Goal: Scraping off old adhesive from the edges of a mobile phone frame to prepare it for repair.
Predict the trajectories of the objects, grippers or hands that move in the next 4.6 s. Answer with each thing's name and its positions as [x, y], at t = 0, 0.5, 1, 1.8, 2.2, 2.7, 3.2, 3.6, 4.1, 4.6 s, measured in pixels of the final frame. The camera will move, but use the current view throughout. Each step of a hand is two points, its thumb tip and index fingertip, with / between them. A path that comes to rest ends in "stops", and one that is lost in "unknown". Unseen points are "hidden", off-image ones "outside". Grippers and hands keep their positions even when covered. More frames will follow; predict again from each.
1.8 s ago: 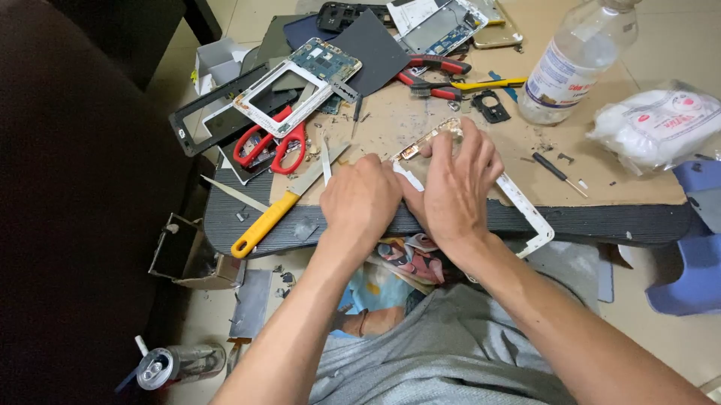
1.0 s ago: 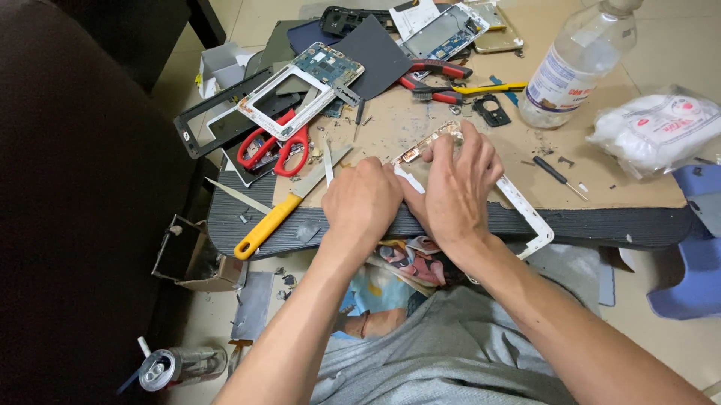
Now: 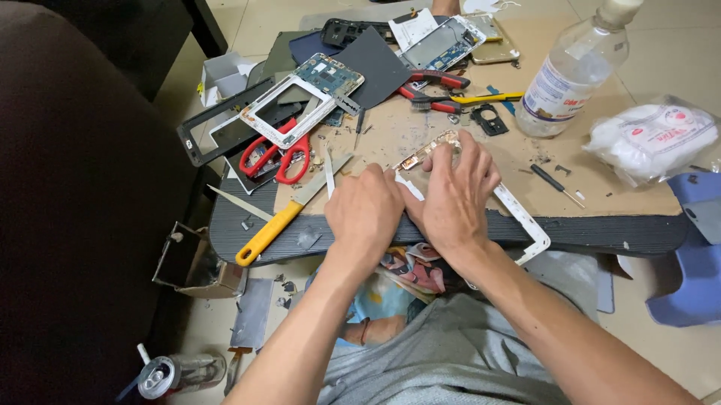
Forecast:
left hand: [388, 173]/[379, 190] [383, 175]/[376, 191] [379, 174]/[371, 187] [377, 176]/[371, 191] [376, 169]/[359, 179] [379, 180]/[372, 177] [367, 161]/[366, 166] [372, 163]/[369, 170] [388, 147]/[390, 152] [378, 165]/[370, 169]

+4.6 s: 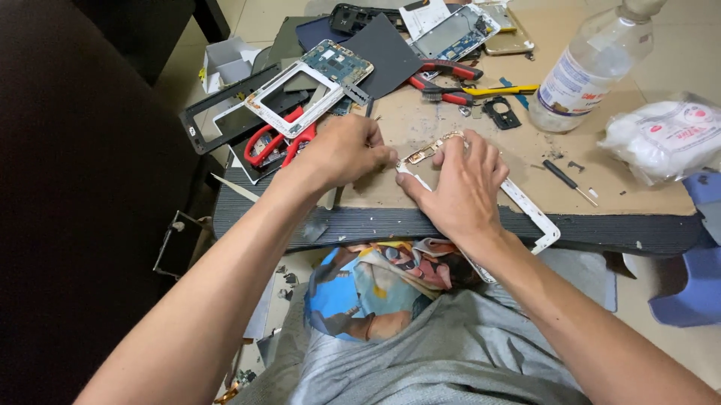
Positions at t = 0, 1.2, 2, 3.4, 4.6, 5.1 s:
metal tweezers: [331, 197] [331, 197] [344, 146] [373, 188] [355, 179] [380, 191]
left hand: [386, 156]/[378, 160] [337, 109]/[342, 111] [345, 155]/[336, 152] [395, 184]/[396, 181] [372, 161]/[380, 166] [398, 178]/[402, 185]
right hand: [401, 176]/[437, 165] [398, 176]/[435, 163] [392, 179]/[425, 165] [426, 162]/[421, 156] [462, 153]/[464, 154] [409, 155]/[404, 173]

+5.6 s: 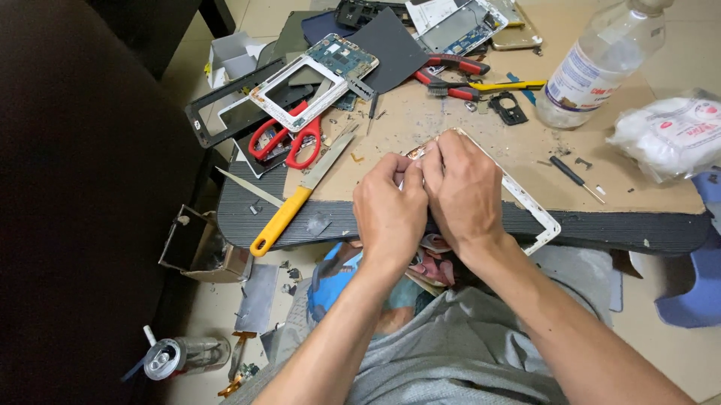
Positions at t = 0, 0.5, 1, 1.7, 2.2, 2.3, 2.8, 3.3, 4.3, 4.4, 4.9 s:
metal tweezers: [390, 173] [392, 172] [394, 169] hidden hidden hidden hidden hidden [386, 159] stops
left hand: [415, 164]/[421, 174] [407, 170]/[412, 177] [403, 166]/[406, 172] [403, 171]/[409, 181] [402, 172]/[409, 184] [403, 173]/[406, 184] [397, 181]/[401, 186] [389, 176]/[393, 183] [382, 166]/[379, 172] [386, 167]/[381, 174] [385, 167]/[376, 178]
right hand: [430, 140]/[436, 161] [430, 149]/[420, 158] [429, 155]/[419, 155] [426, 154]/[416, 152] [423, 162]/[416, 160] [424, 161]/[420, 157] [417, 166]/[411, 162] [409, 163]/[406, 154] [409, 149]/[405, 145] [406, 153]/[401, 150] [407, 154]/[400, 154]

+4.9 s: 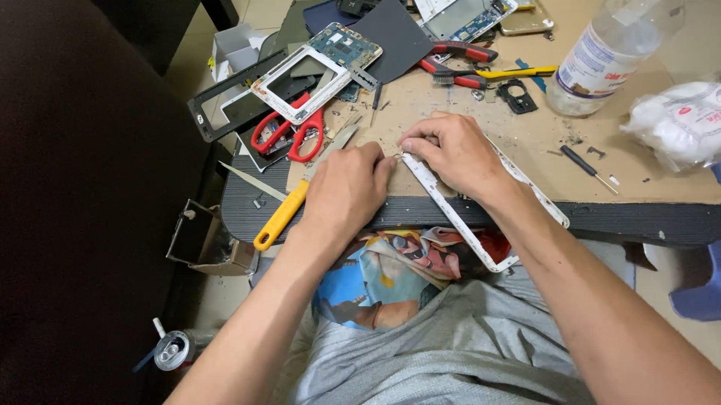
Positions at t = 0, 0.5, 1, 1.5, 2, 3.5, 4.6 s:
left hand: [388, 160]/[379, 172] [390, 162]/[379, 168] [387, 153]/[386, 159] [396, 162]/[386, 162] [395, 159]/[384, 164] [398, 159]/[396, 166] [390, 154]/[382, 150]
right hand: [411, 146]/[404, 146] [413, 147]/[406, 147] [411, 147]/[403, 147] [413, 145]/[404, 144] [413, 145]/[406, 147] [412, 141]/[410, 148] [409, 170]/[429, 138]

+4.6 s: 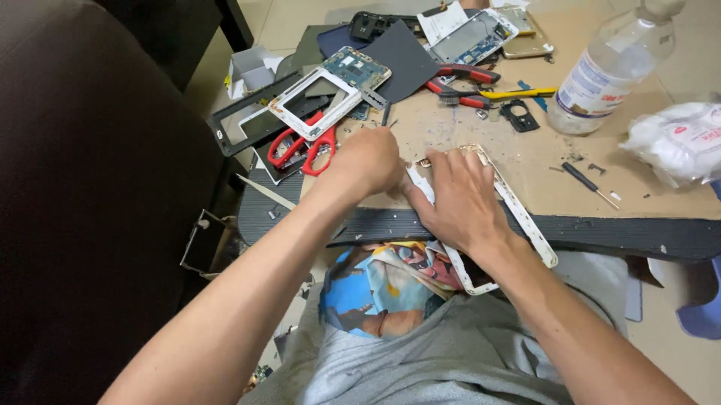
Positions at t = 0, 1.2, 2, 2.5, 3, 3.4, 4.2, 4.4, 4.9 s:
left hand: [393, 171]/[385, 167] [393, 169]/[387, 176] [391, 163]/[386, 165] [399, 150]/[394, 153] [397, 170]/[394, 175] [404, 167]/[398, 176] [404, 166]/[397, 177] [401, 167]/[395, 173] [406, 179]/[404, 196]
right hand: [411, 186]/[430, 156] [412, 183]/[428, 154] [416, 183]/[429, 162] [418, 179]/[431, 157] [418, 179]/[431, 158] [417, 178]/[431, 157] [416, 179]/[430, 158] [416, 178]/[431, 156] [428, 180]/[430, 171]

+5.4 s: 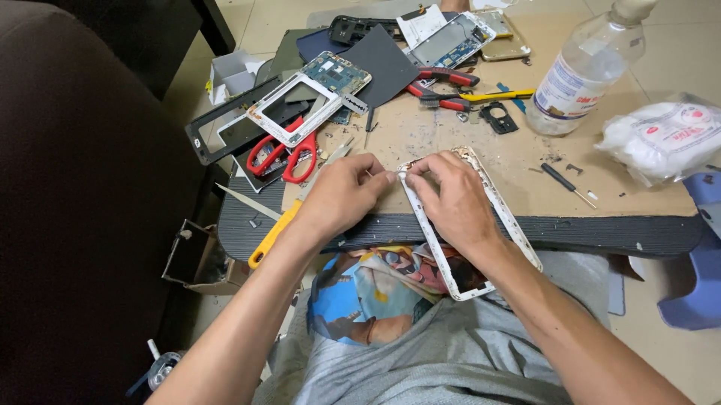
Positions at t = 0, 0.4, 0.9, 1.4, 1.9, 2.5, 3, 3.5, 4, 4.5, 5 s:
white phone frame: [469, 223] [469, 222] [467, 225] [470, 224] [469, 223] [456, 158] stops
left hand: [387, 179]/[384, 188] [389, 182]/[386, 190] [387, 173]/[377, 183] [389, 172]/[382, 177] [387, 162]/[382, 163] [374, 182]/[365, 185] [384, 184]/[373, 192] [376, 188]/[367, 189] [382, 186]/[370, 197] [388, 190]/[371, 197] [385, 191]/[371, 197]
right hand: [414, 179]/[412, 178] [414, 178]/[412, 178] [400, 179]/[415, 161] [395, 176]/[417, 159] [393, 177]/[419, 160] [419, 192]/[424, 179] [414, 191]/[426, 181] stops

